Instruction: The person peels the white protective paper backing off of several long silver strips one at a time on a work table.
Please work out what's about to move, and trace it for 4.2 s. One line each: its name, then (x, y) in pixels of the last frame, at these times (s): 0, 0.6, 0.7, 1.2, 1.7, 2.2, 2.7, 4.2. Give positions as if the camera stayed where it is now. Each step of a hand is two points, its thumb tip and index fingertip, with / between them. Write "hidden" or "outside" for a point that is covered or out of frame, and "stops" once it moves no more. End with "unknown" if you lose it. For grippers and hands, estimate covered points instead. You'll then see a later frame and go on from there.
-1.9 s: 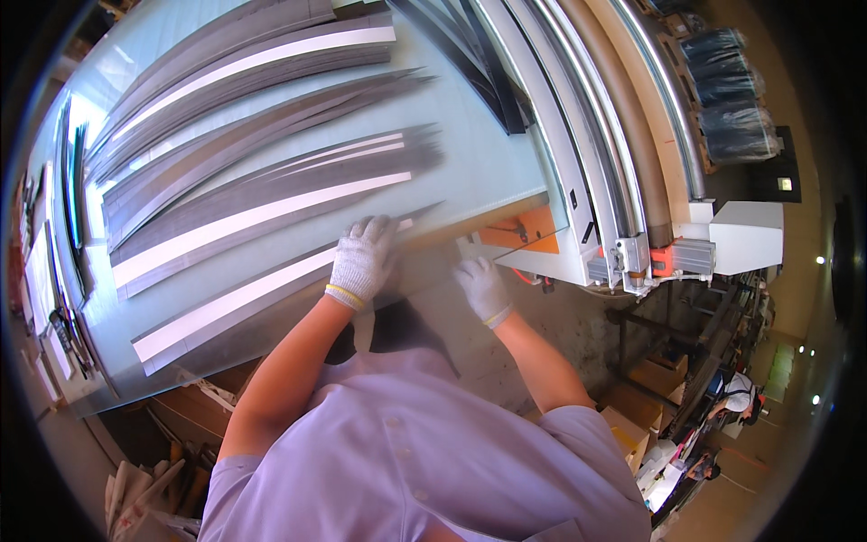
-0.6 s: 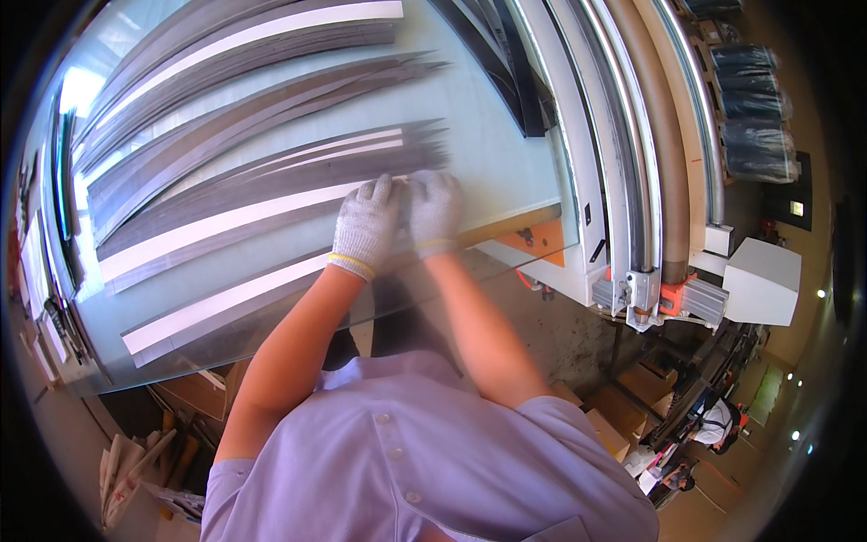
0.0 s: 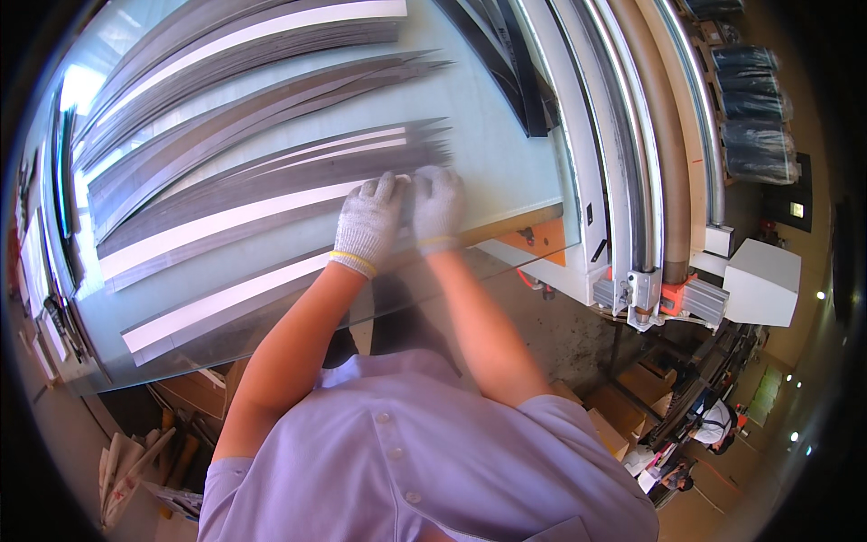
small brown scraper: hidden hidden hidden (449, 185) (442, 170) (450, 179) (467, 267) hidden
left hand: (397, 212)/(401, 178) (391, 214)/(394, 183) (388, 214)/(394, 184) (371, 220)/(384, 186) (367, 225)/(380, 196) (372, 265)/(383, 239) (383, 261)/(393, 235) (386, 255)/(398, 226)
right hand: (417, 179)/(419, 176) (413, 181)/(418, 176) (408, 184)/(412, 181) (400, 190)/(408, 185) (429, 180)/(435, 174) (463, 200)/(465, 179) (465, 289)/(466, 274) (419, 239)/(416, 229)

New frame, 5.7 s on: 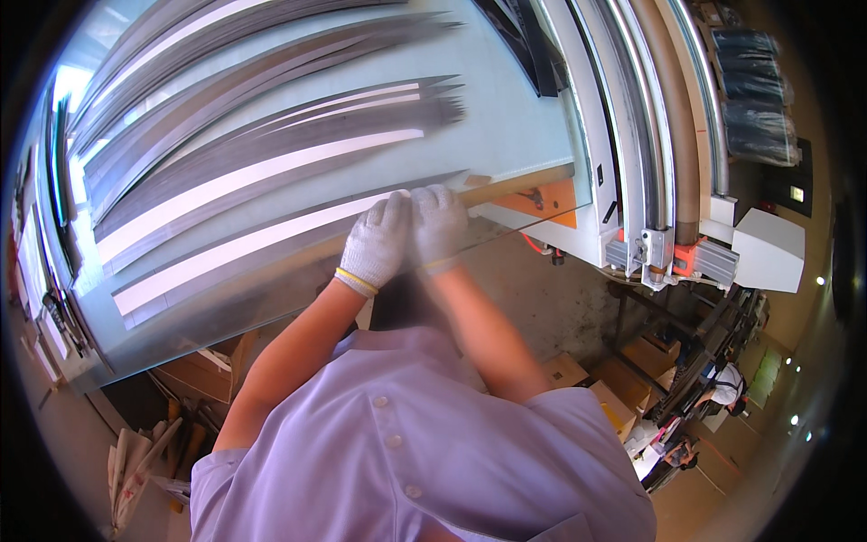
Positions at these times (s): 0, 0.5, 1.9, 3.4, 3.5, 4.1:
long silver-gray tapered strip: (271, 252) (271, 252) (250, 257) (217, 293) (215, 295) (202, 315)
white paper backing strip: (264, 237) (267, 235) (254, 237) (229, 265) (226, 266) (212, 269)
left hand: (400, 233)/(403, 198) (381, 229)/(383, 200) (343, 241)/(343, 209) (293, 273)/(275, 234) (287, 270)/(272, 235) (243, 285)/(229, 258)
right hand: (412, 204)/(413, 193) (402, 225)/(401, 213) (363, 257)/(359, 250) (309, 320)/(303, 307) (306, 325)/(300, 313) (280, 366)/(285, 343)

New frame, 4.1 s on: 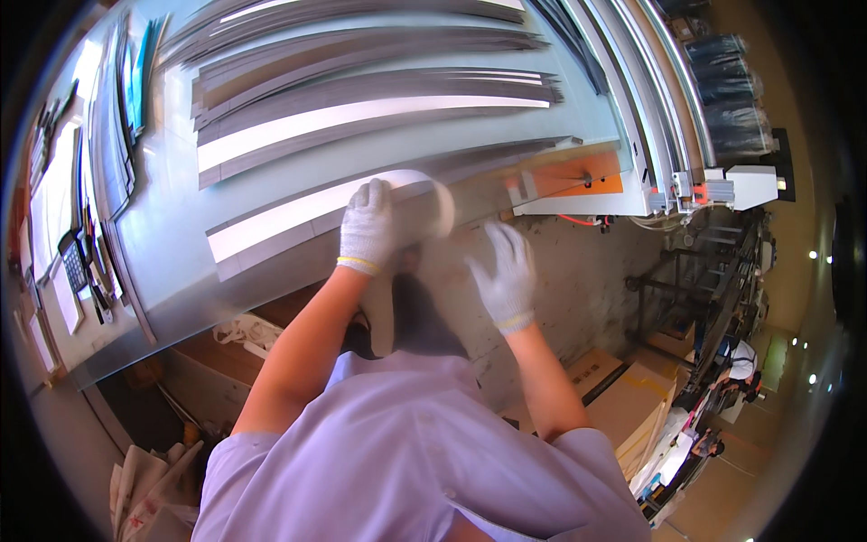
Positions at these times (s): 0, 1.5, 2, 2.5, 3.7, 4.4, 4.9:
long silver-gray tapered strip: (397, 199) (369, 208) (366, 197) (362, 208) (372, 200) (377, 201) (387, 205)
white paper backing strip: (379, 180) (350, 235) (261, 233) (255, 251) (181, 454) hidden hidden
left hand: (392, 212)/(383, 183) (262, 255)/(246, 237) (276, 265)/(256, 245) (268, 267)/(238, 253) (158, 478)/(151, 475) (323, 264)/(286, 223) (229, 278)/(190, 264)
right hand: (465, 265)/(484, 231) (401, 303)/(399, 274) (264, 241)/(260, 224) (271, 253)/(260, 250) (307, 191)/(300, 197) (409, 199)/(414, 174) (395, 213)/(409, 177)

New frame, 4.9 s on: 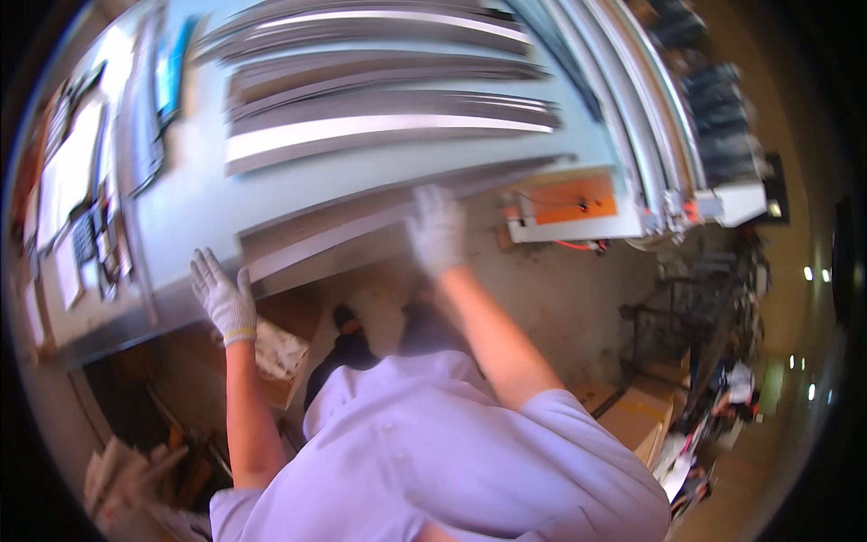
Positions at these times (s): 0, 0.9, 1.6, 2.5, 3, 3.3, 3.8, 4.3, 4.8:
long silver-gray tapered strip: (400, 213) (457, 187) (462, 227) (502, 185) (427, 69) (408, 75) stops
long silver-gray tapered strip: (400, 133) (400, 133) (400, 133) (400, 133) (400, 133) (400, 133) (407, 154) (420, 166) (419, 168)
white paper backing strip: (393, 123) (393, 123) (393, 123) (393, 123) (393, 123) (393, 123) (402, 146) (414, 159) (415, 159)
small brown scraper: hidden (571, 157) (571, 157) (571, 157) (571, 157) (571, 157) (575, 168) (584, 149) (594, 127)
left hand: (243, 269)/(206, 249) (402, 225)/(381, 190) (381, 262)/(374, 234) (359, 230)/(366, 199) (332, 77)/(345, 53) (337, 88)/(337, 68) (377, 135)/(368, 102) (404, 158)/(392, 121) (521, 174)/(522, 146)
right hand: (407, 219)/(422, 186) (527, 182)/(538, 149) (562, 209)/(557, 221) (597, 147)/(589, 158) (544, 64)/(536, 72) (575, 131)/(573, 133) (564, 186)/(565, 177) (573, 208)/(585, 205) (554, 159)/(559, 153)

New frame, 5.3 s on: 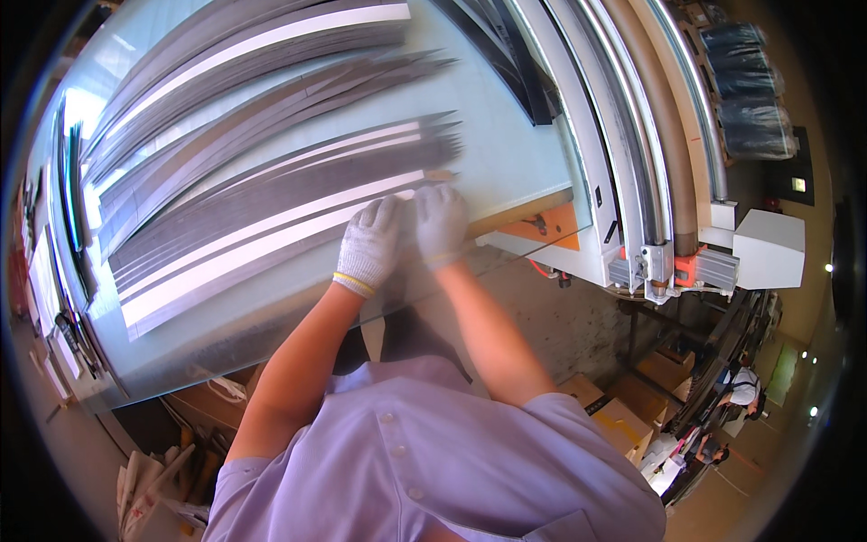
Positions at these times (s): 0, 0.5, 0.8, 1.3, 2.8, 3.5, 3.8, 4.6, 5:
long silver-gray tapered strip: (271, 252) (269, 252) (270, 251) (273, 251) (275, 256) (287, 283) stops
white paper backing strip: (264, 244) (263, 244) (264, 243) (266, 243) (268, 247) (280, 273) stops
left hand: (400, 234)/(398, 199) (398, 234)/(397, 200) (400, 234)/(397, 198) (399, 225)/(397, 202) (388, 256)/(386, 219) (395, 258)/(396, 225) (385, 250)/(391, 224) stops
right hand: (417, 196)/(421, 195) (411, 205)/(419, 199) (412, 194)/(420, 193) (411, 214)/(411, 209) (411, 220)/(415, 214) (410, 245)/(407, 237) (409, 254)/(408, 247) (423, 206)/(447, 205) (422, 207)/(444, 194)

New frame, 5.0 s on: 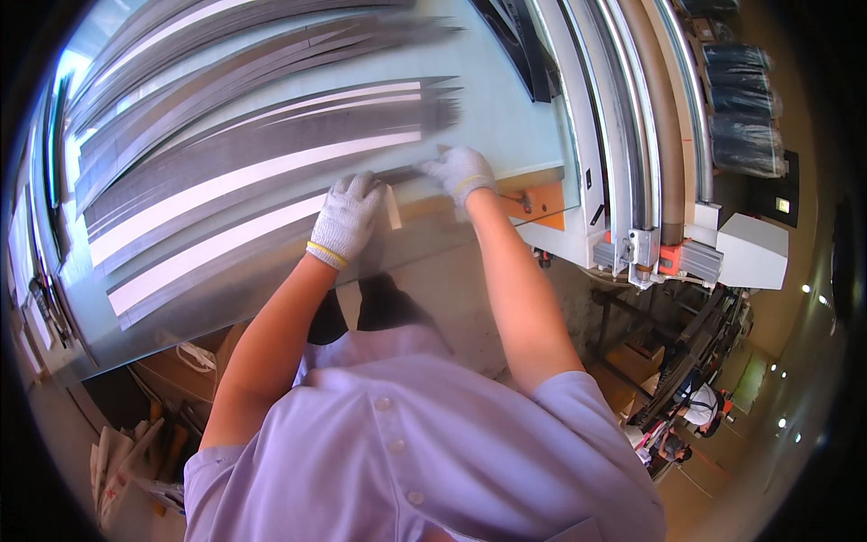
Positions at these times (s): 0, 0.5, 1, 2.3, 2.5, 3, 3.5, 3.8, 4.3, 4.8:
long silver-gray tapered strip: (261, 238) (260, 239) (271, 243) (245, 250) (229, 257) (238, 245) (217, 264) (205, 273) (199, 274) (201, 290)
white paper backing strip: (255, 228) (253, 228) (263, 231) (233, 240) (221, 246) (220, 264) (205, 369) (206, 369) (146, 293) (146, 308)
left hand: (369, 209)/(381, 184) (370, 208)/(378, 181) (370, 221)/(375, 189) (245, 271)/(238, 241) (245, 272)/(240, 242) (233, 275)/(225, 254) (167, 304)/(160, 290) (154, 308)/(144, 297) (155, 311)/(145, 297) (148, 317)/(137, 307)
right hand: (413, 169)/(435, 160) (428, 170)/(437, 166) (387, 203)/(388, 202) (304, 309)/(317, 288) (247, 250)/(254, 231) (229, 292)/(231, 290) (215, 417)/(216, 418) (232, 407)/(222, 399) (149, 294)/(146, 282) (154, 318)/(151, 314)

